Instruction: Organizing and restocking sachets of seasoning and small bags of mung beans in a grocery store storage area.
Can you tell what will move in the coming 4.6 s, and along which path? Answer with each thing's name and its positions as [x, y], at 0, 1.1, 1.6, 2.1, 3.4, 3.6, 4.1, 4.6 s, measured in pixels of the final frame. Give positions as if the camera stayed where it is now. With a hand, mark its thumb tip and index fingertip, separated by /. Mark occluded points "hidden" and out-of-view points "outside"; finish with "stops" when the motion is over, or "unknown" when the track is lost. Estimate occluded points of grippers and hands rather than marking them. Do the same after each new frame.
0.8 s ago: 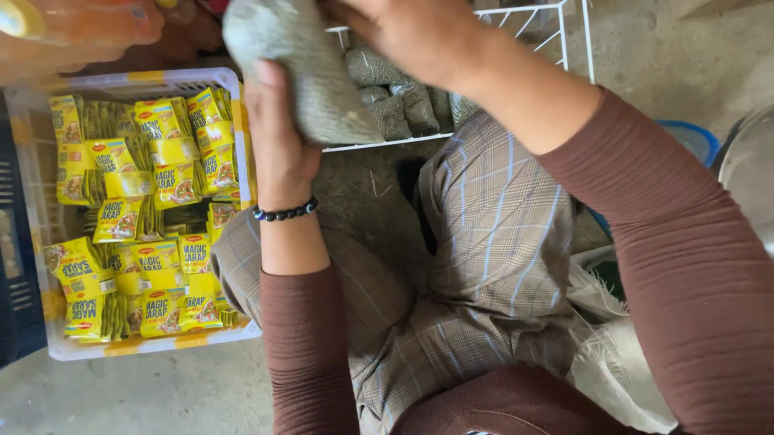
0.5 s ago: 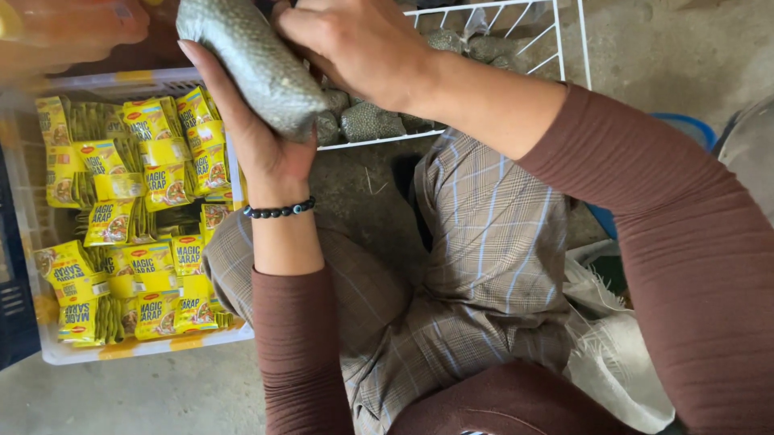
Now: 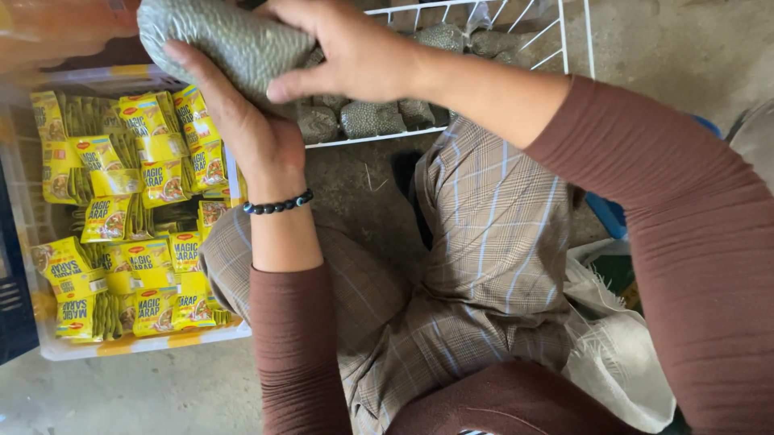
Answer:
bag of mung beans: [227, 51] hidden hidden hidden [490, 49] [451, 31] [440, 33] [447, 30]
left hand: [172, 59]/[202, 11] [182, 41]/[191, 14] [201, 37]/[197, 14] [203, 36]/[199, 12] [223, 33]/[220, 12] stops

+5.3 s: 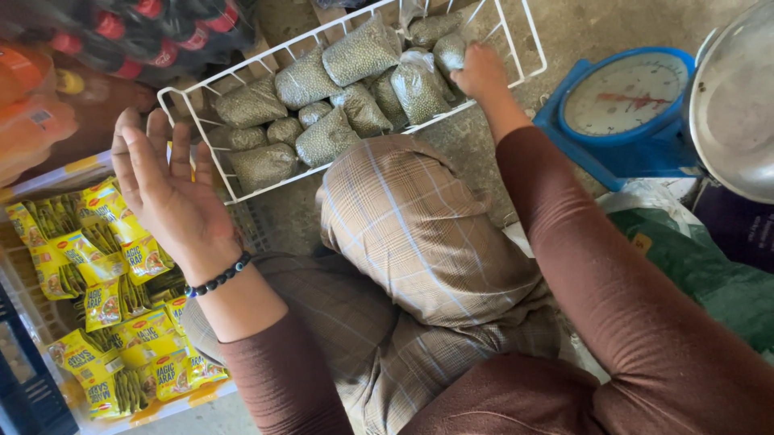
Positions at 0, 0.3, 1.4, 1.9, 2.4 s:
bag of mung beans: [452, 54] [475, 24] [218, 118] [217, 114] [212, 112]
bag of mung beans: [418, 88] [418, 88] [418, 88] [407, 82] [432, 45]
left hand: [128, 142]/[123, 118] [125, 138]/[125, 114] [206, 110]/[169, 103] [201, 106]/[170, 99] [195, 103]/[161, 95]
right hand: [453, 77]/[471, 57] [472, 26]/[499, 1] [389, 48]/[403, 14] [397, 92]/[407, 51] [417, 51]/[442, 19]

